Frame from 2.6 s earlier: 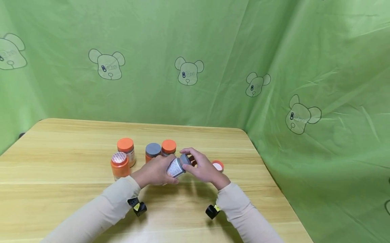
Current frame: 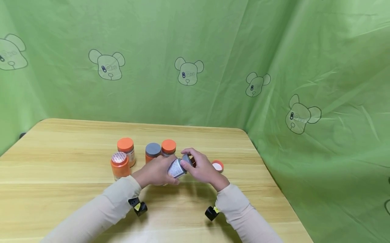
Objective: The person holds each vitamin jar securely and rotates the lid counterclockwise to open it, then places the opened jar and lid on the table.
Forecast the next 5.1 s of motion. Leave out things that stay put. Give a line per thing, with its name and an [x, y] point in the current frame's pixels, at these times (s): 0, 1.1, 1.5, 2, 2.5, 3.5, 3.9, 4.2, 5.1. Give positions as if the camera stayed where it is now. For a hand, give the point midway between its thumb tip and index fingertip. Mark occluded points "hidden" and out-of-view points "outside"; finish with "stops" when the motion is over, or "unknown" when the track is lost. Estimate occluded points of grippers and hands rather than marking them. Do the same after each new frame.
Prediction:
gray vitamin jar with white label: [176, 169] [176, 169] [175, 169] [175, 169] [175, 169] [172, 170] [165, 170] [158, 170] [149, 171]
gray jar lid with orange and white inside: [186, 161] [186, 162] [186, 161] [186, 162] [186, 162] [192, 159] [198, 158] [202, 159] [202, 159]
left hand: [188, 171] [188, 172] [187, 171] [187, 172] [187, 172] [183, 172] [177, 171] [171, 171] [161, 168]
right hand: [191, 157] [191, 157] [191, 158] [190, 158] [191, 158] [196, 156] [201, 157] [207, 158] [213, 162]

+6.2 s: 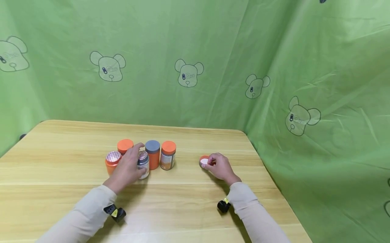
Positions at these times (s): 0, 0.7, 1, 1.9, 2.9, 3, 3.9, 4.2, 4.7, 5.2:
gray vitamin jar with white and orange label: [168, 159] [168, 159] [168, 159] [168, 159] [170, 159] [170, 159] [173, 168] stops
orange jar lid: [169, 146] [169, 146] [169, 146] [169, 146] [171, 146] [170, 146] [180, 155] stops
left hand: [155, 156] [154, 154] [156, 152] [177, 162] [178, 158] [178, 159] [182, 161] [184, 166] stops
right hand: [215, 165] [214, 166] [214, 163] [184, 147] [180, 147] [179, 147] [184, 152] [185, 155] [187, 154] [188, 156]

